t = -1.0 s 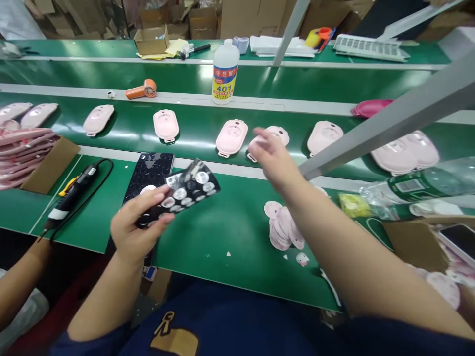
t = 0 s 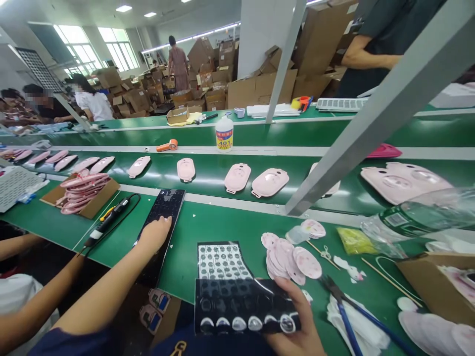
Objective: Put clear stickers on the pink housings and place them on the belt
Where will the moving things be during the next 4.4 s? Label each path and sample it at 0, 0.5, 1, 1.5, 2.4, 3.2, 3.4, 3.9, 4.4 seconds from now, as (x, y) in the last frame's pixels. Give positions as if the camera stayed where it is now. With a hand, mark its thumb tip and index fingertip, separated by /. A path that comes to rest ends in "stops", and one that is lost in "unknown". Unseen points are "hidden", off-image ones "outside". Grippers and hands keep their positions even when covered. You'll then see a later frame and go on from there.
black sheet of clear round stickers: (237, 292) (211, 259) (216, 258) stops
round pink patterned disc: (176, 227) (193, 239) (224, 262) (195, 255) (190, 247) (187, 230) (180, 235) (180, 227) (178, 223)
clear round sticker: hidden hidden hidden hidden hidden (207, 189) (203, 171) hidden hidden
left hand: (172, 227)/(168, 218) (162, 247)/(170, 233) (203, 266)/(199, 236) (200, 246)/(211, 232) (195, 242)/(207, 231) (190, 219)/(197, 214) (183, 221)/(188, 218) (182, 215)/(187, 213) (180, 215)/(185, 211)
right hand: (265, 320)/(276, 281) (226, 294)/(221, 261) (226, 256)/(226, 241) (212, 263)/(194, 257) (198, 258)/(190, 250) (210, 190)/(208, 192) (208, 170)/(205, 172) (218, 171)/(205, 170) (209, 177)/(203, 166)

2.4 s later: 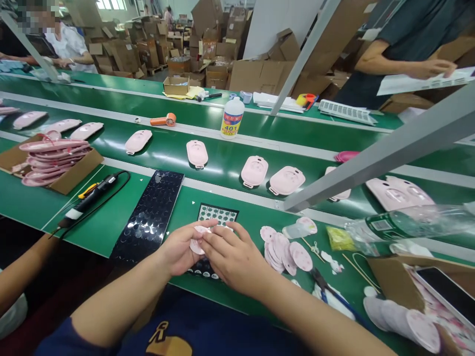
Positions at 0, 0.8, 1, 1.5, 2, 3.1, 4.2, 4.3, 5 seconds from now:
round pink patterned disc: (199, 240) (192, 220) (184, 225) (184, 216) (180, 211) (173, 203) (161, 199) (160, 201) (160, 204)
clear round sticker: hidden (215, 177) (206, 155) hidden hidden hidden hidden hidden hidden
left hand: (204, 234)/(215, 223) (196, 208)/(202, 203) (187, 210)/(192, 206) (186, 202)/(190, 201) (183, 202)/(187, 197) (175, 198)/(179, 190) (161, 189)/(162, 187) (160, 191)/(161, 188) (160, 195)/(162, 191)
right hand: (209, 253)/(198, 243) (219, 178)/(215, 180) (212, 155)/(209, 156) (220, 158)/(205, 155) (211, 163)/(205, 150) (191, 169)/(189, 173) (153, 149)/(156, 141) (153, 150)/(157, 142) (155, 151)/(160, 144)

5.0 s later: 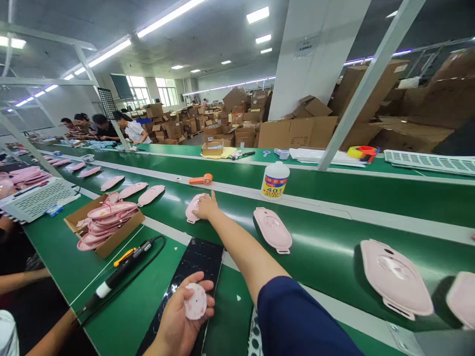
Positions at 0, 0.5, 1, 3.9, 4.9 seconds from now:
black sheet of clear round stickers: (255, 336) (255, 336) outside outside (270, 325)
round pink patterned disc: (194, 302) (203, 310) hidden (232, 323) (232, 323)
left hand: (195, 288)/(197, 275) (207, 306)/(210, 286) (238, 339)/(247, 333) outside/(267, 330) (272, 350)/(271, 349)
right hand: (192, 213)/(196, 204) (220, 222)/(224, 214) outside (295, 200)/(293, 196) (282, 350)/outside

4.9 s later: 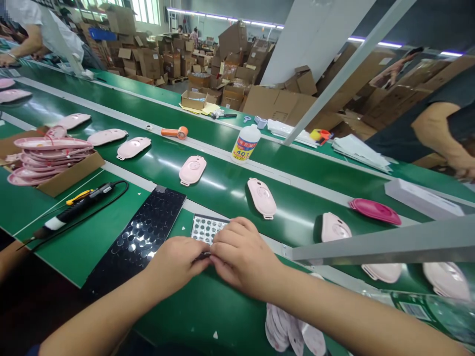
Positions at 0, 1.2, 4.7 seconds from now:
black sheet of clear round stickers: (208, 235) (206, 246) (237, 289)
left hand: (207, 254)/(207, 254) (187, 266)/(193, 244) outside
right hand: (214, 251)/(215, 256) (203, 157)/(204, 160) outside

